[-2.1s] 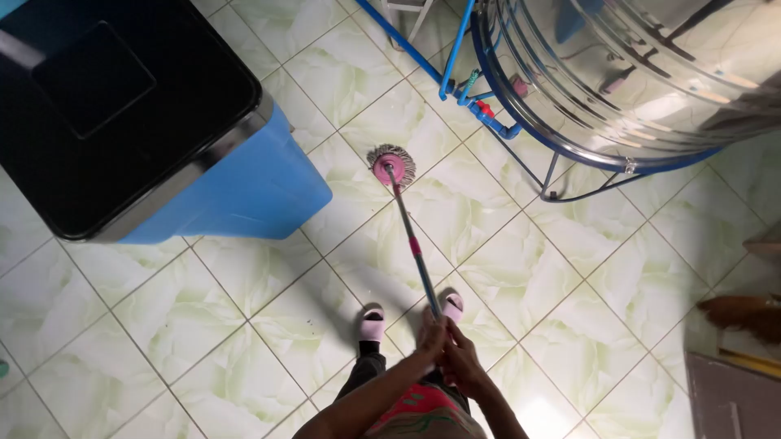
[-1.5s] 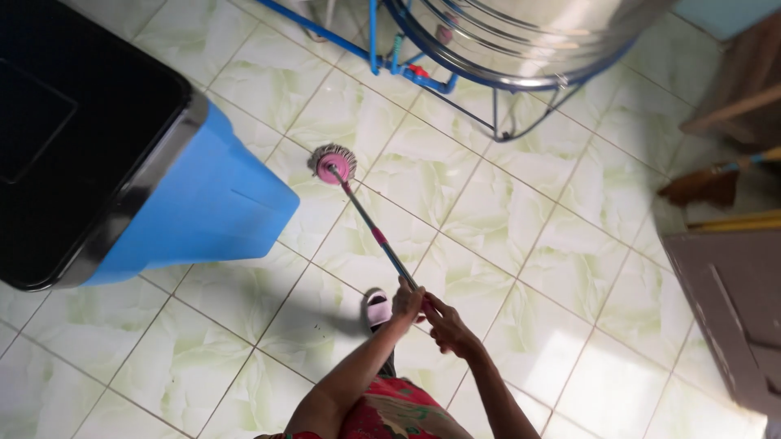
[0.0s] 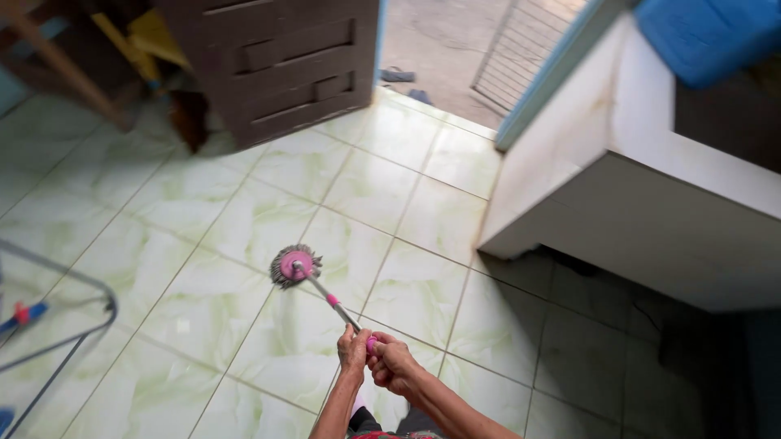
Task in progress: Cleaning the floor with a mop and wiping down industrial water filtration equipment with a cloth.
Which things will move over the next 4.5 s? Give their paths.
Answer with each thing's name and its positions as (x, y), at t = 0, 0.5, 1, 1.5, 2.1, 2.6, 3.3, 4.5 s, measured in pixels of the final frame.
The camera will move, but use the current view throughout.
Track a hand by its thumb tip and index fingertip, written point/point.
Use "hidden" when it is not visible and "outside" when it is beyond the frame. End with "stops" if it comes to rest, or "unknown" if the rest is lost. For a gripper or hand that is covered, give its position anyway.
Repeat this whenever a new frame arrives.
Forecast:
pink spin mop: (297, 266) (473, 237) (490, 190) (500, 117) (520, 65) (542, 23) (561, 54) (651, 62)
left hand: (367, 330)/(357, 324) (490, 335)/(478, 318) (505, 261)/(496, 252) (504, 189)/(496, 184) (525, 132)/(520, 133) (573, 62)/(575, 54) (595, 28)/(591, 32) (709, 144)/(729, 128)
right hand: (373, 346)/(367, 335) (496, 347)/(496, 332) (507, 267)/(504, 260) (507, 192)/(503, 190) (536, 122)/(532, 122) (607, 12)/(601, 18) (618, 10)/(624, 5) (727, 137)/(757, 125)

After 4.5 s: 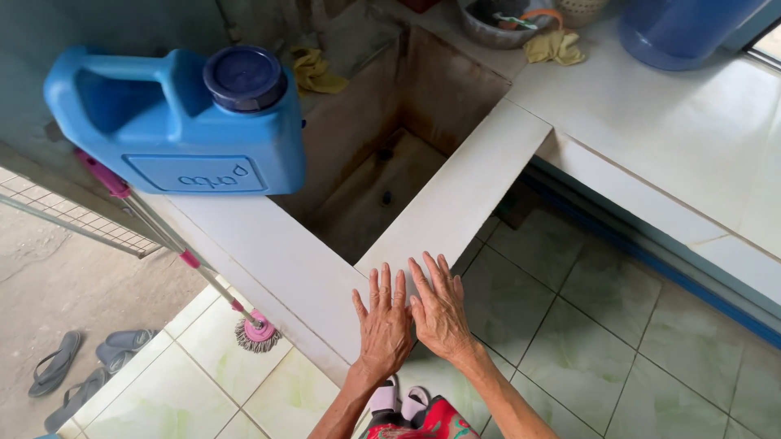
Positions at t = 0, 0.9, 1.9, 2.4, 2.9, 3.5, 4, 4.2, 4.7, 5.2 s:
yellow cleaning cloth: (554, 48) (554, 48) (554, 48) (557, 34) (558, 47) (422, 109) (341, 165) (329, 179) (317, 163) (315, 157)
left hand: (411, 310)/(397, 272) (581, 223)/(578, 185) (583, 99)/(573, 81) (559, 91)/(554, 68) (512, 104)/(501, 91) (425, 111)/(408, 121) (328, 164)/(327, 159) (314, 174)/(313, 168) (295, 162)/(293, 161) (296, 157)/(293, 163)
right hand: (414, 299)/(414, 262) (586, 201)/(578, 176) (568, 59)/(575, 29) (564, 52)/(571, 28) (538, 67)/(540, 46) (442, 94)/(428, 91) (358, 128)/(342, 123) (313, 126)/(290, 112) (296, 130)/(286, 132) (296, 120)/(285, 125)

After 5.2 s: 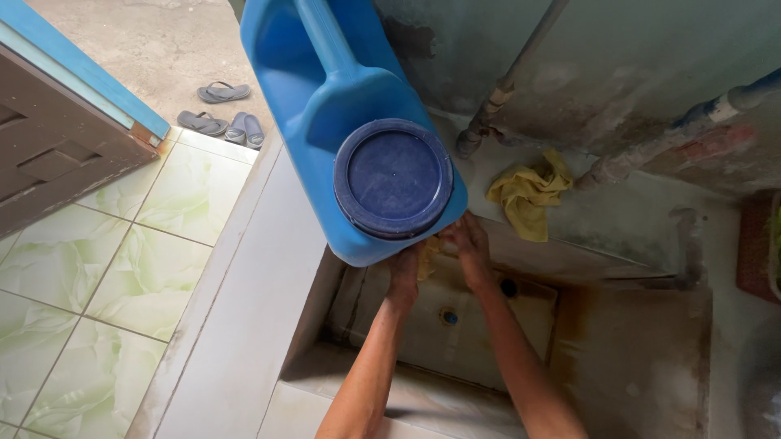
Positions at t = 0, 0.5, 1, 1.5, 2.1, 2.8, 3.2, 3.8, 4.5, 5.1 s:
yellow cleaning cloth: (427, 257) (430, 263) (432, 259) (432, 256) (432, 251) (420, 251) (470, 305) (511, 370) (528, 379) (491, 367)
left hand: (418, 233)/(414, 228) (411, 243)/(404, 242) (417, 235)/(411, 232) (417, 239)/(413, 237) (438, 258)/(420, 237) (428, 250)/(410, 233) (479, 275)/(471, 273) (522, 330)/(521, 299) (558, 324)/(561, 326) (496, 327)/(503, 317)
right hand: (452, 222)/(440, 211) (438, 228)/(423, 223) (440, 220)/(427, 225) (455, 259)/(436, 229) (434, 230)/(431, 213) (441, 241)/(432, 223) (494, 275)/(471, 271) (569, 374)/(513, 346) (497, 381)/(500, 387) (472, 378)/(483, 382)

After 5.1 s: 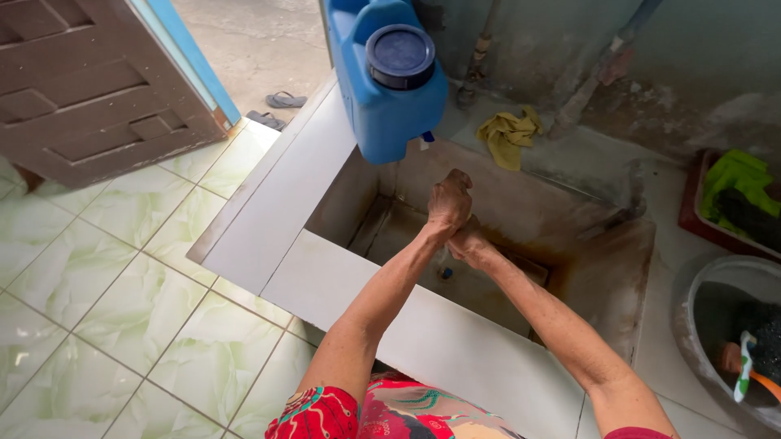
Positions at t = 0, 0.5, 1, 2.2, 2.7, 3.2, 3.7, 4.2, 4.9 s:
yellow cleaning cloth: (455, 224) hidden hidden (235, 268) (224, 231) (219, 234) (239, 216) (273, 169) (309, 121)
left hand: (460, 187)/(466, 183) (444, 192)/(448, 189) (425, 204)/(424, 201) (112, 253)/(138, 248) (195, 194)/(200, 178) (183, 224)/(207, 192) (236, 246)/(240, 218) (273, 179)/(279, 157) (291, 119)/(292, 110)
right hand: (441, 231)/(447, 233) (447, 237)/(453, 235) (416, 244)/(421, 237) (240, 215)/(234, 213) (228, 174)/(208, 163) (261, 209)/(252, 197) (234, 240)/(234, 217) (269, 170)/(265, 157) (290, 112)/(291, 107)

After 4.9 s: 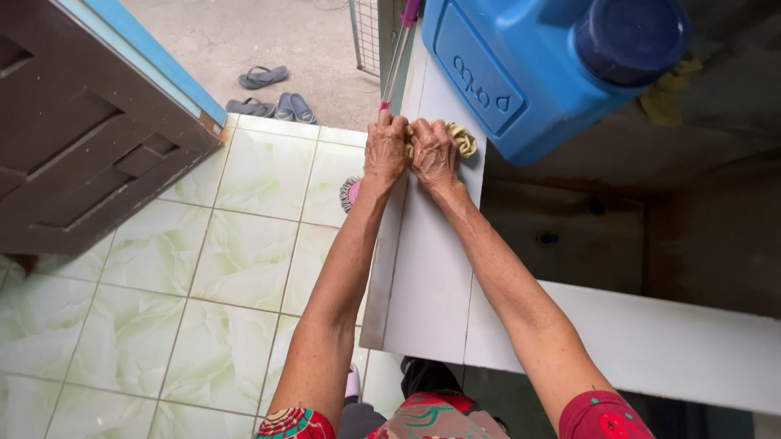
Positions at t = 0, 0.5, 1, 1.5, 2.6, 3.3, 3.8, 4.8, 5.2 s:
yellow cleaning cloth: (437, 140) (394, 269) (450, 297) (679, 308) (641, 349) outside outside outside outside
left hand: (405, 141)/(404, 130) (378, 294)/(386, 280) (461, 322)/(469, 310) (681, 336)/(694, 328) (610, 364)/(647, 360) outside outside outside outside
right hand: (414, 136)/(414, 130) (389, 290)/(394, 274) (476, 328)/(477, 309) (705, 348)/(716, 331) (617, 377)/(660, 379) outside outside outside outside

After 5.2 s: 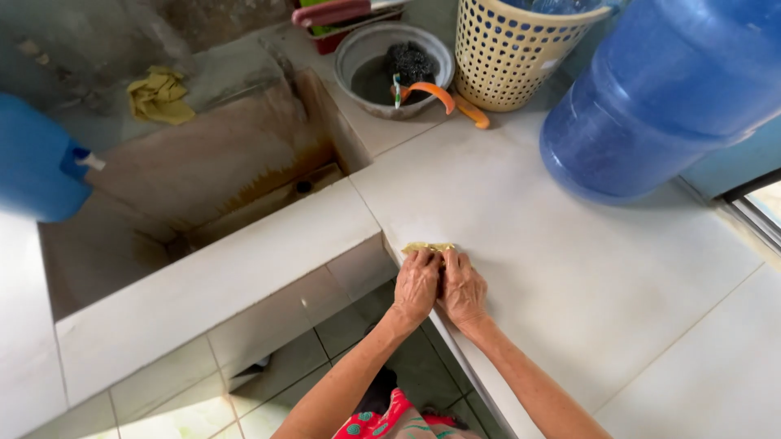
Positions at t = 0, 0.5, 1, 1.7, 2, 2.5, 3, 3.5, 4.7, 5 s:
yellow cleaning cloth: (430, 251) (412, 210) (397, 174) (275, 366) outside outside outside outside hidden hidden
left hand: (435, 273)/(441, 262) (411, 152)/(416, 141) (404, 195)/(405, 188) (201, 395)/(211, 371) outside outside outside outside unknown
right hand: (439, 274)/(445, 253) (416, 148)/(419, 140) (410, 192)/(411, 178) (281, 338)/(269, 354) outside outside outside outside unknown

